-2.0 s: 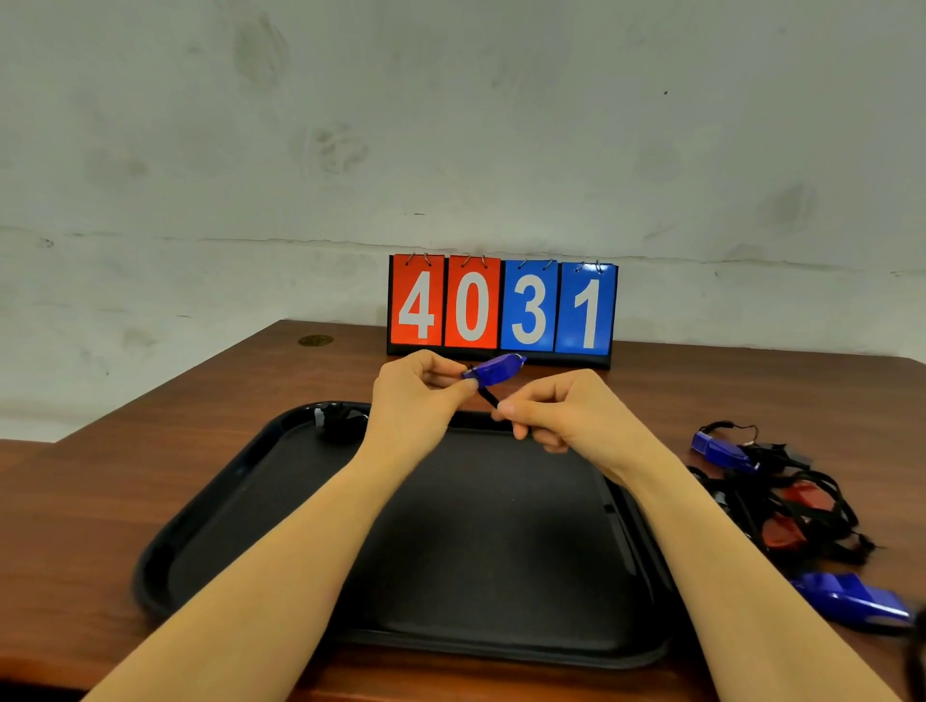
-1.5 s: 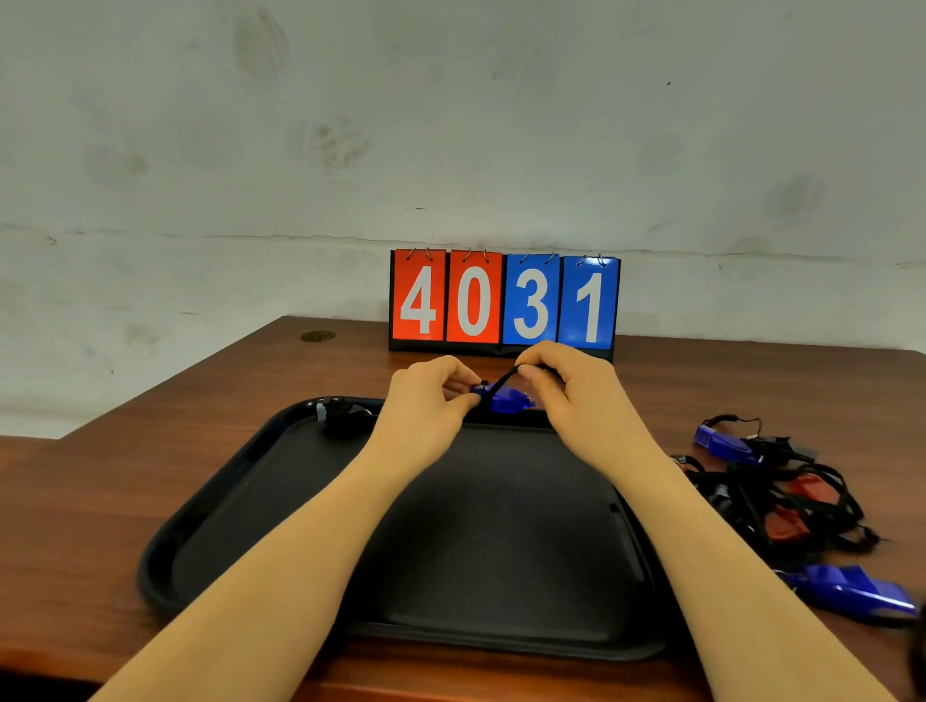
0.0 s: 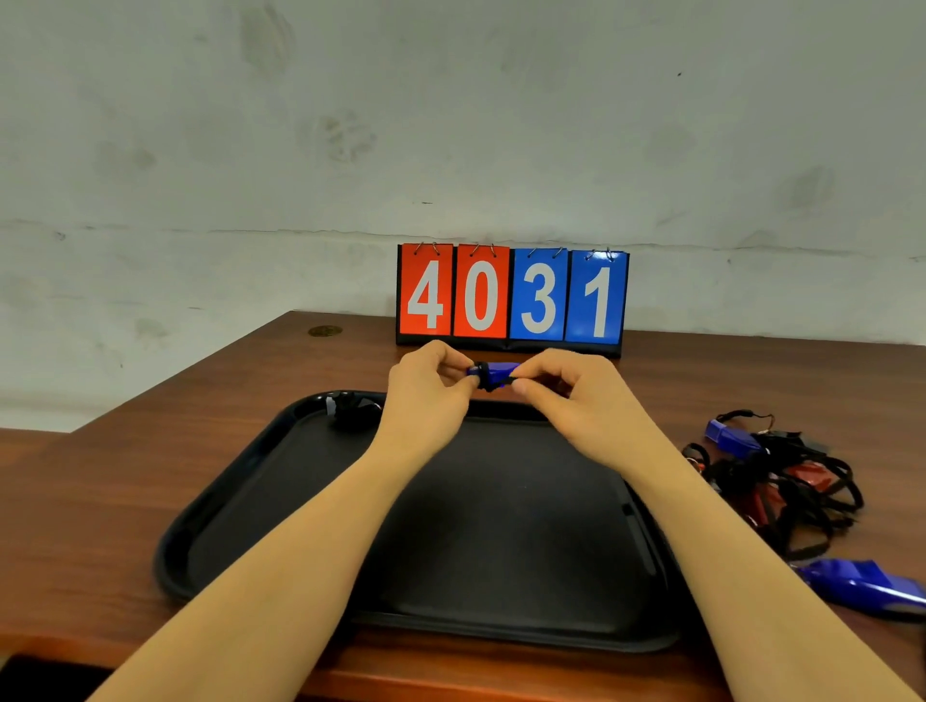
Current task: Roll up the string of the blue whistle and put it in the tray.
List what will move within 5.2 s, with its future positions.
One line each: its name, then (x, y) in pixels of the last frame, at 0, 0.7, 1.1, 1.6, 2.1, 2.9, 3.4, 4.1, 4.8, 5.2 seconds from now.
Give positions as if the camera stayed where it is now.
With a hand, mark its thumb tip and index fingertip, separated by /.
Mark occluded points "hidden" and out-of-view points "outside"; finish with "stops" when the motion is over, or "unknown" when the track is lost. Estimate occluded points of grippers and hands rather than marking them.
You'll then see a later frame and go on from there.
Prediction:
blue whistle with black string: (496, 375) (534, 396) (523, 350) (492, 363) (510, 378) (534, 388) (492, 351) (501, 376) (530, 381) (505, 348)
left hand: (475, 373)/(474, 361) (505, 388)/(514, 372) (491, 362)/(490, 350) (469, 361)/(465, 351) (488, 375)/(487, 360) (506, 385)/(513, 370) (473, 363)/(470, 354) (477, 372)/(473, 357) (505, 381)/(505, 368) (487, 361)/(479, 347)
right hand: (514, 383)/(504, 380) (543, 364)/(536, 358) (520, 374)/(512, 395) (502, 391)/(485, 395) (527, 359)/(521, 351) (543, 355)/(538, 353) (507, 388)/(498, 412) (523, 360)/(510, 350) (544, 352)/(542, 346) (532, 359)/(525, 346)

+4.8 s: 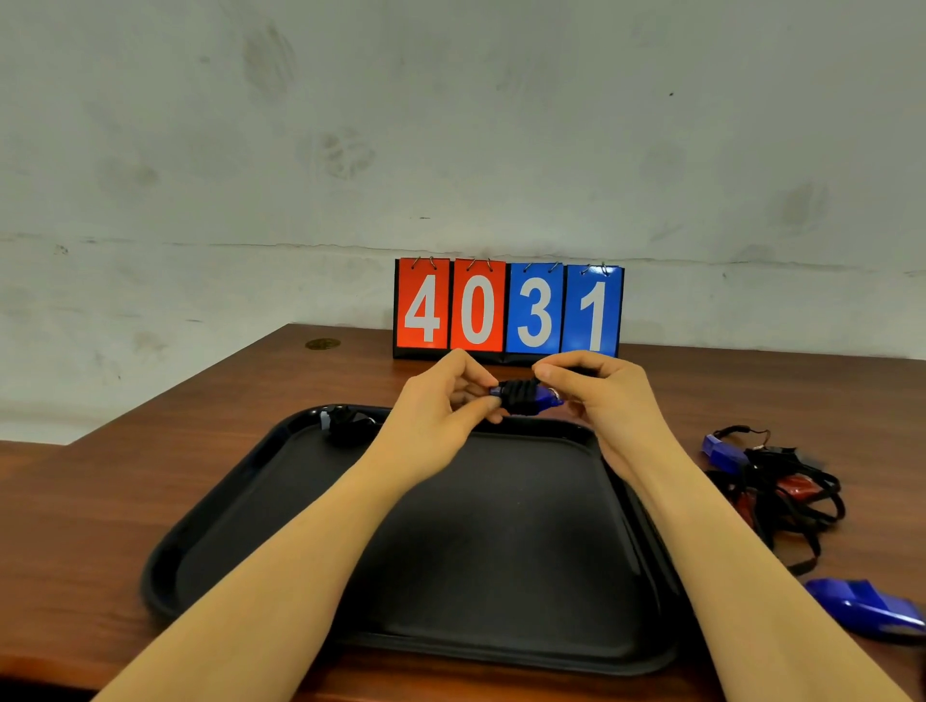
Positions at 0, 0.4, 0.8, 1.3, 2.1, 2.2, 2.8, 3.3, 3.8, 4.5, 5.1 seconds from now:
blue whistle with black string: (524, 397) (498, 363) (504, 375) (495, 382) (486, 392) (484, 393) (480, 392) (481, 391) (479, 397) (490, 411) (487, 411)
left hand: (498, 396)/(498, 383) (481, 376)/(472, 362) (490, 386)/(477, 374) (505, 390)/(508, 346) (503, 406)/(498, 374) (503, 408)/(499, 375) (495, 380)/(495, 373) (491, 384)/(496, 376) (494, 387)/(498, 386) (501, 398)/(511, 393) (489, 394)/(501, 384)
right hand: (537, 367)/(536, 362) (525, 374)/(518, 361) (519, 368)/(516, 366) (516, 381)/(510, 367) (515, 390)/(507, 374) (516, 391)/(505, 379) (506, 394)/(499, 383) (502, 396)/(495, 387) (497, 400)/(496, 386) (504, 421)/(509, 408) (506, 410)/(500, 404)

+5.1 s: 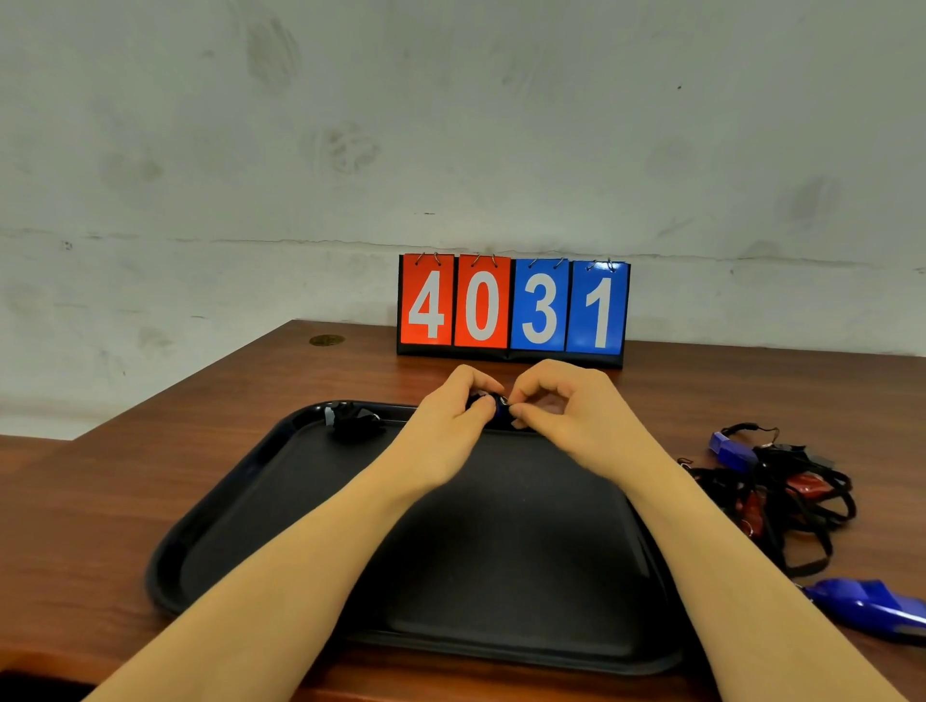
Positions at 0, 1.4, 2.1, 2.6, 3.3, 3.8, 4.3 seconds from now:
blue whistle with black string: (492, 408) (490, 399) (488, 400) (492, 371) (374, 411) (335, 457) (328, 462)
left hand: (494, 390)/(506, 380) (482, 380)/(490, 368) (514, 409)/(496, 376) (517, 380)/(498, 348) (376, 412)/(381, 385) (335, 459)/(330, 444) (327, 458)/(331, 419)
right hand: (511, 407)/(505, 401) (503, 398)/(503, 384) (507, 397)/(510, 391) (515, 362)/(513, 363) (393, 389)/(393, 404) (342, 453)/(354, 470) (348, 457)/(350, 460)

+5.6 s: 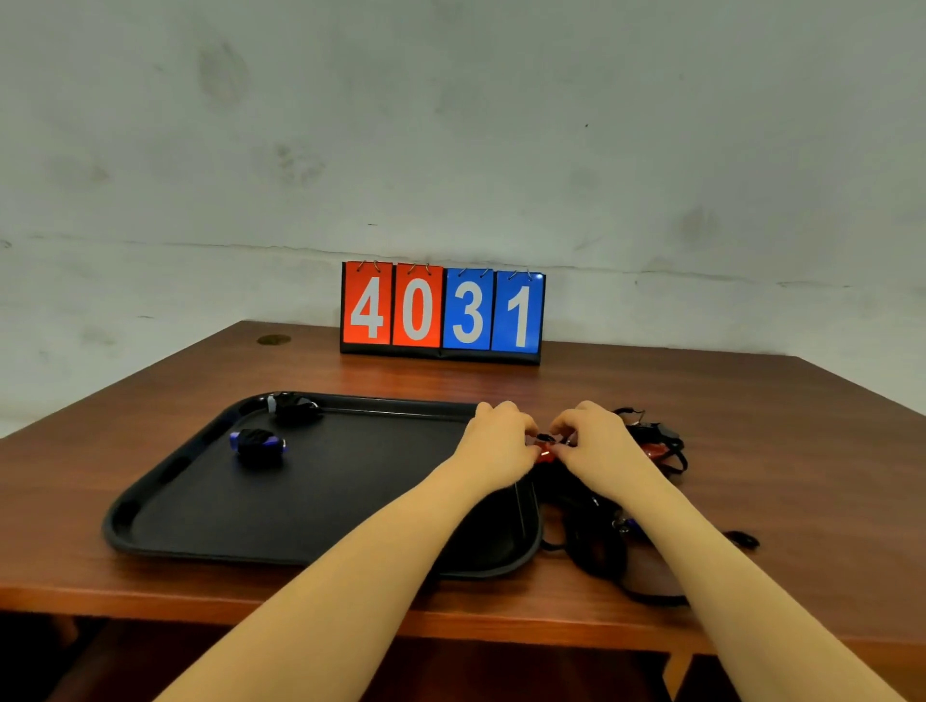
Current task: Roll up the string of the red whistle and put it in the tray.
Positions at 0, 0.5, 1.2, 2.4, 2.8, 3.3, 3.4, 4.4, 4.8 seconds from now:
red whistle with black string: (547, 450) (559, 432) (436, 382) (429, 384) (416, 374) (409, 336) (407, 334) (424, 394) (439, 406)
left hand: (540, 441)/(537, 427) (554, 430)/(554, 423) (440, 385)/(442, 362) (411, 373)/(416, 358) (398, 370)/(402, 362) (387, 351)/(393, 339) (385, 349)/(392, 337) (411, 391)/(415, 376) (420, 405)/(422, 393)
right hand: (551, 440)/(547, 425) (559, 434)/(549, 413) (453, 382)/(454, 384) (480, 350)/(471, 348) (488, 351)/(476, 352) (463, 357)/(457, 344) (459, 356)/(459, 353) (418, 372)/(413, 364) (428, 371)/(426, 361)

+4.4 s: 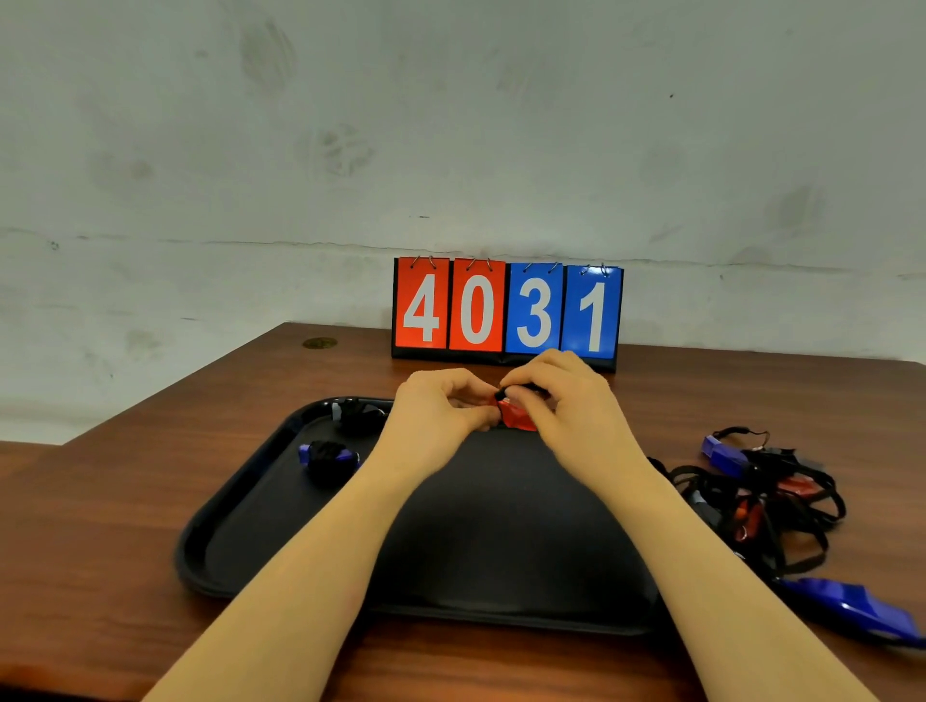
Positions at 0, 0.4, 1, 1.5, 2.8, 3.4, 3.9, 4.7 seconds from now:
red whistle with black string: (517, 414) (539, 430) (515, 358) (499, 378) (518, 355) (489, 365) (518, 393) (528, 373)
left hand: (500, 409)/(505, 391) (513, 427)/(516, 413) (493, 376)/(486, 362) (477, 380)/(474, 368) (489, 369)/(488, 352) (459, 364)/(458, 351) (488, 387)/(496, 373) (493, 379)/(497, 363)
right hand: (509, 387)/(500, 376) (522, 386)/(521, 373) (503, 397)/(494, 397) (494, 400)/(486, 412) (518, 376)/(510, 384) (502, 391)/(498, 404) (528, 365)/(519, 356) (524, 376)/(510, 390)

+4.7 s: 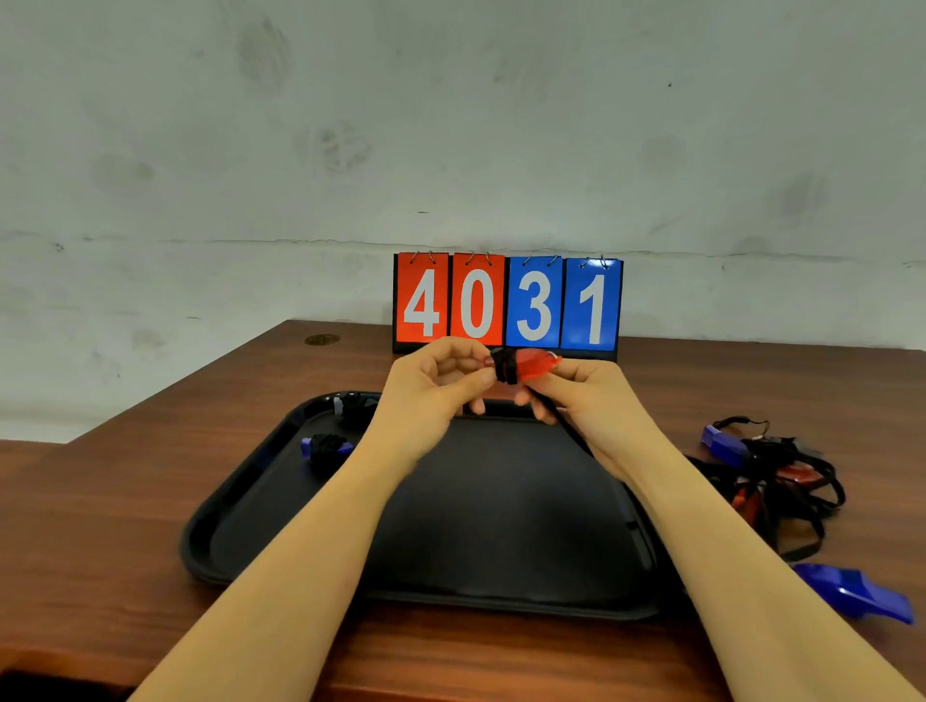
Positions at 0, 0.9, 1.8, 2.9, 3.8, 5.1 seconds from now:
red whistle with black string: (525, 365) (504, 388) (526, 367) (504, 377) (518, 363) (497, 378)
left hand: (491, 372)/(495, 355) (474, 380)/(482, 369) (496, 370)/(499, 357) (473, 373)/(482, 359) (487, 372)/(493, 359) (504, 393)/(500, 355)
right hand: (521, 368)/(508, 382) (525, 364)/(519, 359) (528, 366)/(522, 376) (527, 367)/(516, 354) (536, 362)/(530, 353) (517, 380)/(514, 374)

